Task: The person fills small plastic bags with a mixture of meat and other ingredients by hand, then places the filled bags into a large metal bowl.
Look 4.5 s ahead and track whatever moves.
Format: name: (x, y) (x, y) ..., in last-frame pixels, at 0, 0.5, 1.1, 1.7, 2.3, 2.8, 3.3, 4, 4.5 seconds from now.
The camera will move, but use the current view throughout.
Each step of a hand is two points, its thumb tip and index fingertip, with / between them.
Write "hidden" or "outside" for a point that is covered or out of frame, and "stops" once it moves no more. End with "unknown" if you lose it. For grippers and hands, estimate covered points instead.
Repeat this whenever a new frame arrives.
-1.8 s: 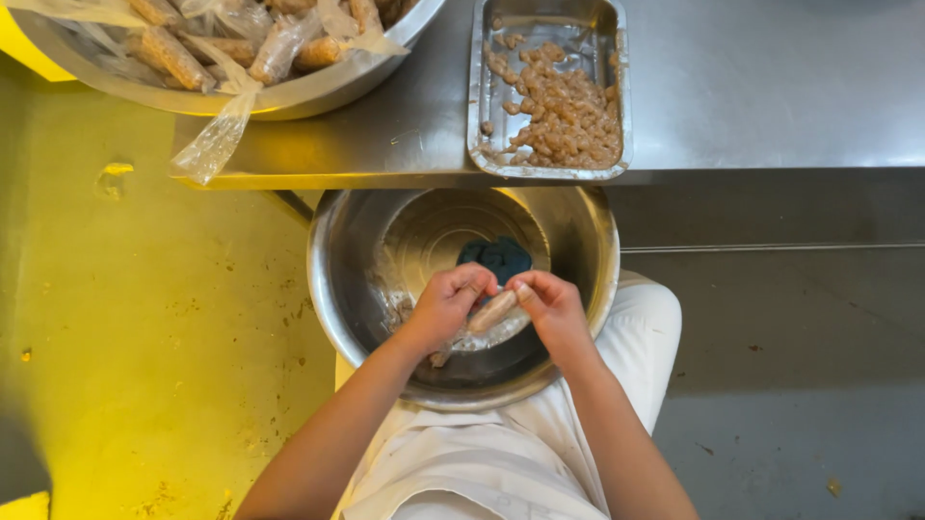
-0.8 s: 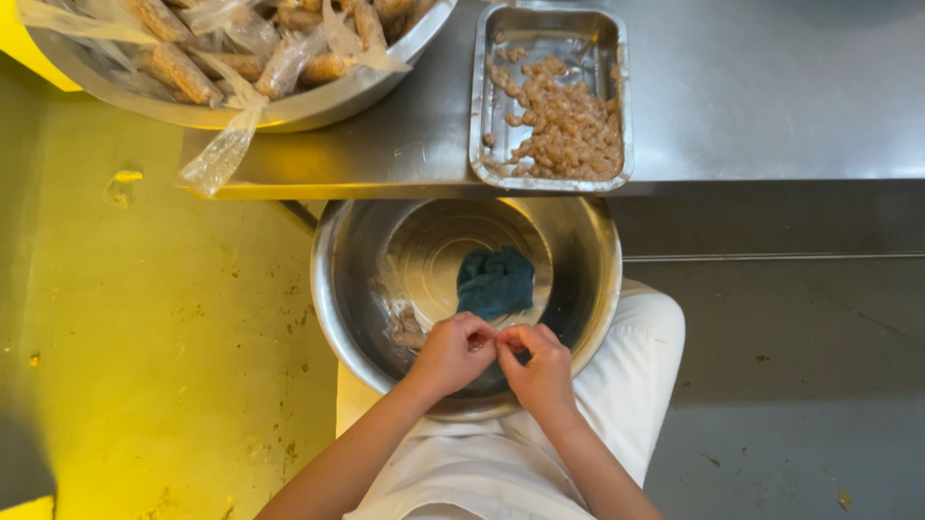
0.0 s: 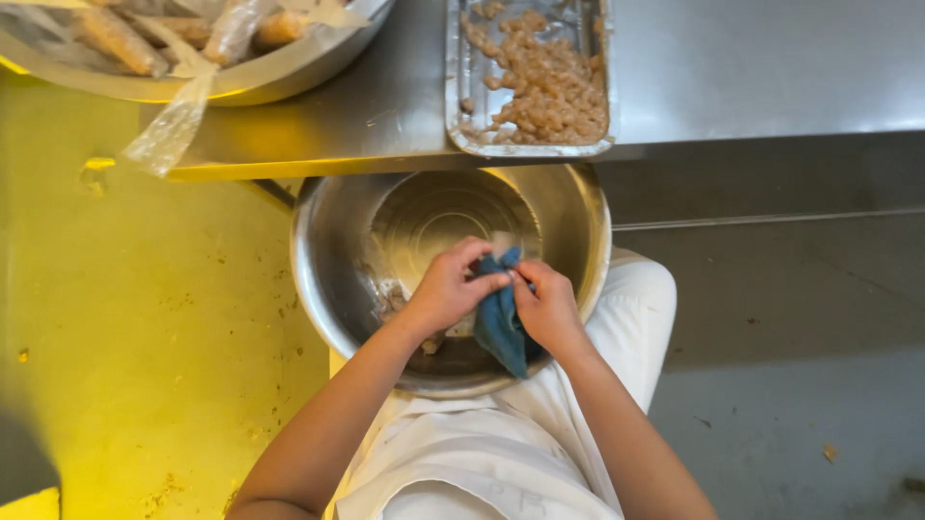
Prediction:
blue cloth: (500, 315) (377, 254) stops
small meat-filled plastic bag: (510, 277) (460, 257) (389, 44) hidden hidden hidden hidden hidden hidden
small meat-filled plastic bag: hidden hidden (440, 334) (480, 308) (488, 324) (479, 310) (483, 302) (500, 289) (504, 293)
left hand: (508, 280)/(496, 255) (455, 276)/(424, 222) (373, 73)/(387, 61) (469, 246)/(486, 257) (411, 226)/(408, 206) (455, 258)/(475, 267) (396, 136)/(386, 125) (460, 209)/(463, 201) (424, 174)/(430, 168)
right hand: (510, 274)/(506, 273) (477, 249)/(464, 235) (457, 332)/(457, 332) (472, 311)/(463, 281) (486, 303)/(473, 311) (479, 305)/(467, 313) (485, 306)/(475, 320) (528, 265)/(522, 258) (530, 272)/(522, 270)

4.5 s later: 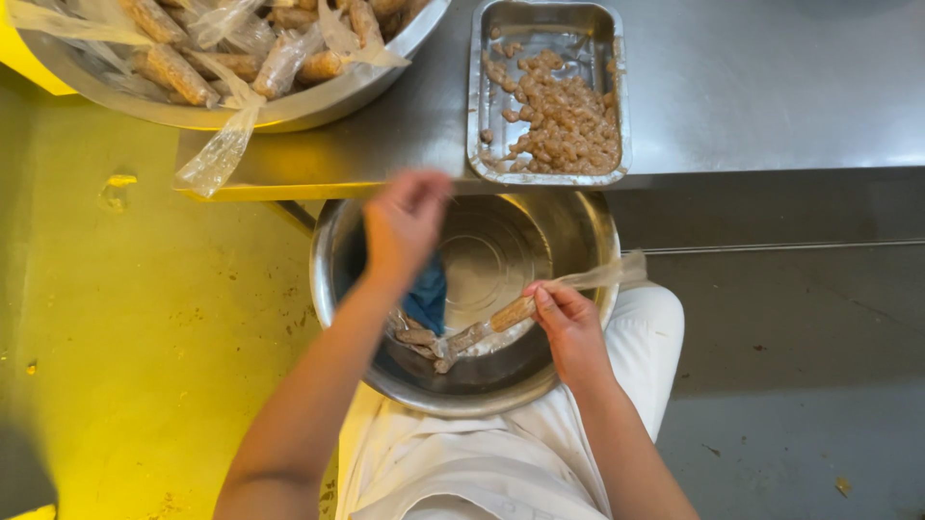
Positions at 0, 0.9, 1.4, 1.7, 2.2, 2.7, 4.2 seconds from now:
blue cloth: (426, 296) (426, 296) (426, 296) (426, 296) (426, 296) (426, 296) (465, 303)
small meat-filled plastic bag: (515, 311) (586, 321) (519, 311) (486, 329) (498, 337) (488, 335) (500, 291)
left hand: (443, 195)/(450, 189) (516, 279)/(516, 264) (515, 303)/(522, 308) (478, 292)/(485, 302) (492, 337)/(492, 335) (486, 340)/(488, 337) (496, 281)/(493, 266)
right hand: (540, 291)/(532, 289) (591, 321)/(576, 333) (518, 313)/(520, 317) (500, 301)/(494, 304) (503, 339)/(502, 332) (493, 342)/(490, 328) (506, 287)/(499, 288)

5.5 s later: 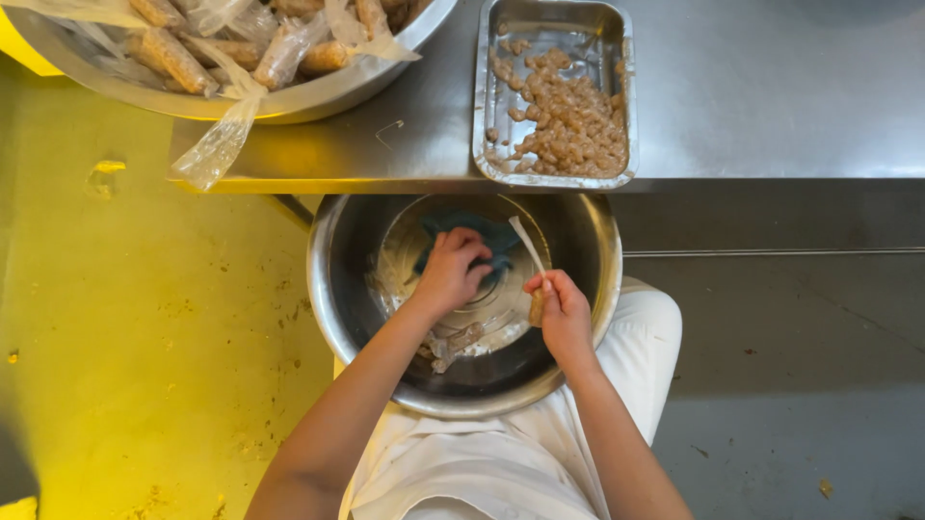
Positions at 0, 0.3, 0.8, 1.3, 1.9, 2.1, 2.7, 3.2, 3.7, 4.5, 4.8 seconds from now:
blue cloth: (470, 248) (498, 317) (466, 264) stops
small meat-filled plastic bag: (538, 300) (506, 275) (482, 290) hidden hidden hidden (313, 2) stops
small meat-filled plastic bag: hidden hidden hidden (462, 333) (495, 351) (497, 351) (538, 318) (624, 322) (500, 297) (504, 338) (500, 339)
left hand: (488, 271)/(486, 258) (511, 268)/(506, 258) (482, 307)/(489, 277) (471, 355)/(479, 307) (461, 229)/(475, 254) (460, 236)/(477, 249) (532, 334)/(527, 322) (479, 187)/(528, 138) (496, 302)/(498, 303) (496, 340)/(494, 333) (500, 342)/(500, 339)
right hand: (549, 281)/(528, 287) (510, 282)/(502, 282) (505, 277)/(493, 268) (467, 332)/(466, 322) (499, 319)/(486, 329) (499, 330)/(480, 327) (534, 327)/(531, 323) (633, 313)/(613, 317) (520, 279)/(513, 277) (508, 335)/(512, 324) (503, 343)/(504, 336)

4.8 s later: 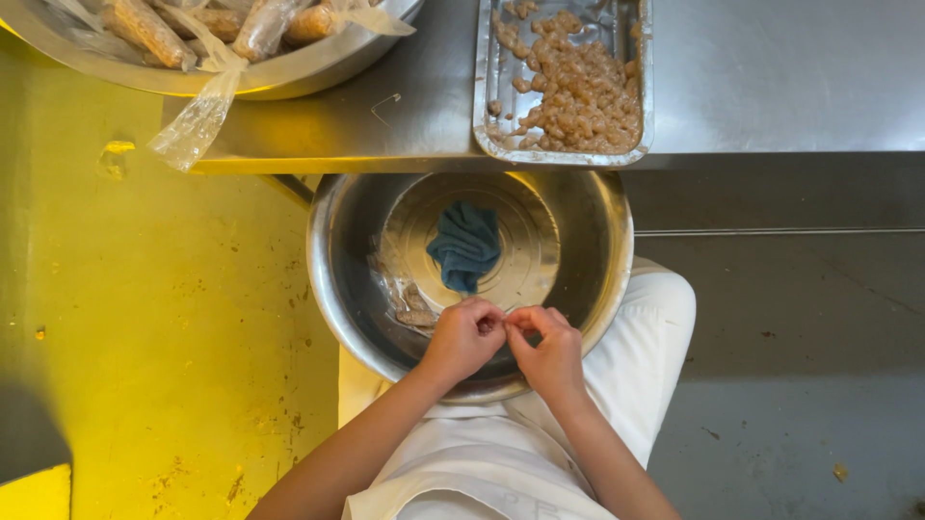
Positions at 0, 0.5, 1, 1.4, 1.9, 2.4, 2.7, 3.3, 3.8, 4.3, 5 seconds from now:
blue cloth: (464, 244) (485, 251) (489, 297) (423, 253) stops
small meat-filled plastic bag: (504, 324) (528, 325) (499, 291) (462, 279) hidden hidden hidden hidden hidden hidden hidden
small meat-filled plastic bag: hidden hidden hidden hidden (463, 327) (518, 267) (490, 341) (522, 335) (646, 311) (539, 280) (483, 315)
left hand: (504, 327)/(505, 323) (487, 253)/(488, 231) (478, 250)/(476, 258) (457, 296)/(466, 269) (454, 361)/(441, 360) (518, 281)/(526, 281) (471, 232)/(484, 251) (506, 317)/(523, 287) (553, 230)/(554, 214) (510, 294)/(495, 230) (389, 155)/(370, 104)
right hand: (508, 328)/(509, 320) (529, 299)/(519, 297) (501, 289)/(495, 288) (479, 299)/(466, 291) (482, 331)/(464, 312) (515, 285)/(501, 272) (498, 303)/(490, 312) (511, 300)/(501, 314) (651, 319)/(638, 323) (538, 284)/(537, 286) (510, 300)/(504, 294)

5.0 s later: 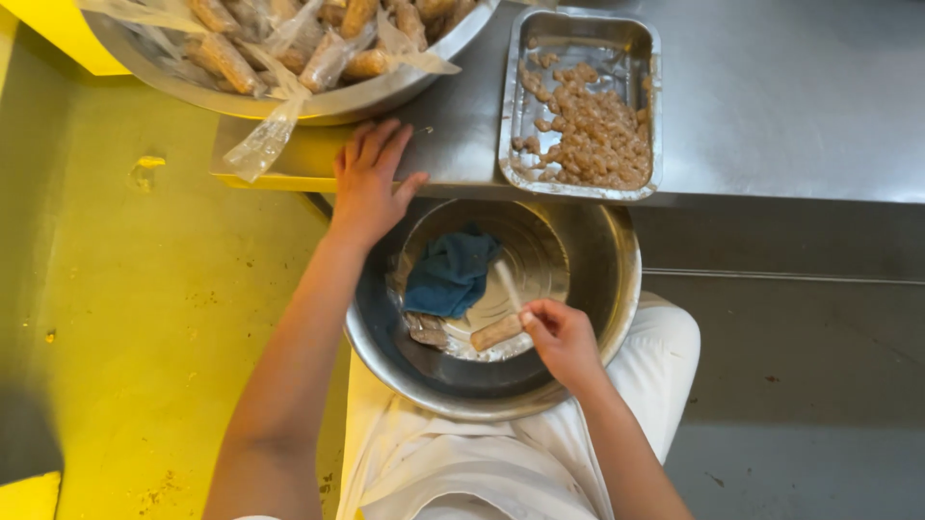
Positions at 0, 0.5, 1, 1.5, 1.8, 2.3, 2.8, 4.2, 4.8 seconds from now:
small meat-filled plastic bag: (497, 332) (514, 307) (531, 292) (532, 309) (528, 324) (508, 344) (519, 348) hidden hidden
left hand: (420, 177)/(408, 131) (419, 187)/(419, 156) (521, 291)/(515, 289) (468, 181)/(470, 181) (525, 330)/(523, 328) (509, 350)/(507, 341) (510, 301)/(511, 295) (392, 186)/(372, 120) (396, 335)/(397, 335)
right hand: (523, 320)/(518, 313) (545, 297)/(541, 292) (549, 288)/(547, 284) (561, 305)/(558, 300) (531, 329)/(528, 325) (512, 345)/(520, 331) (517, 326)/(510, 324) (409, 346)/(415, 332) (426, 337)/(428, 332)

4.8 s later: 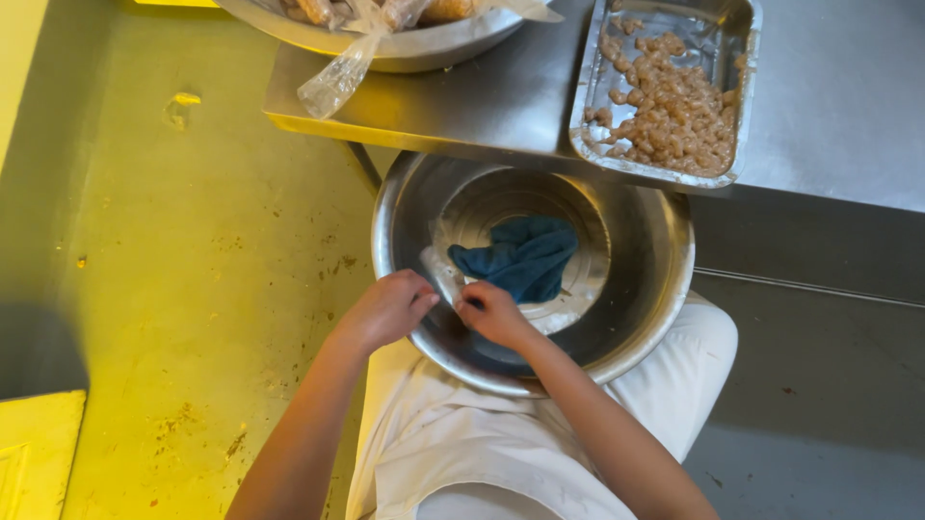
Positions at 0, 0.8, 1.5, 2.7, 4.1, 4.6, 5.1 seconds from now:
small meat-filled plastic bag: (448, 286) (526, 317) (547, 276) (554, 291) (578, 300) (574, 320) (600, 327)
left hand: (434, 299)/(433, 300) (479, 213)/(472, 194) (550, 258)/(562, 285) (502, 134)/(501, 119) (591, 272)/(584, 276) (599, 268)/(598, 239) (573, 287)/(564, 304)
right hand: (457, 306)/(460, 301) (527, 293)/(515, 303) (534, 293)/(520, 295) (556, 299)/(544, 305) (612, 279)/(602, 277) (598, 284)/(585, 299) (608, 305)/(609, 297)

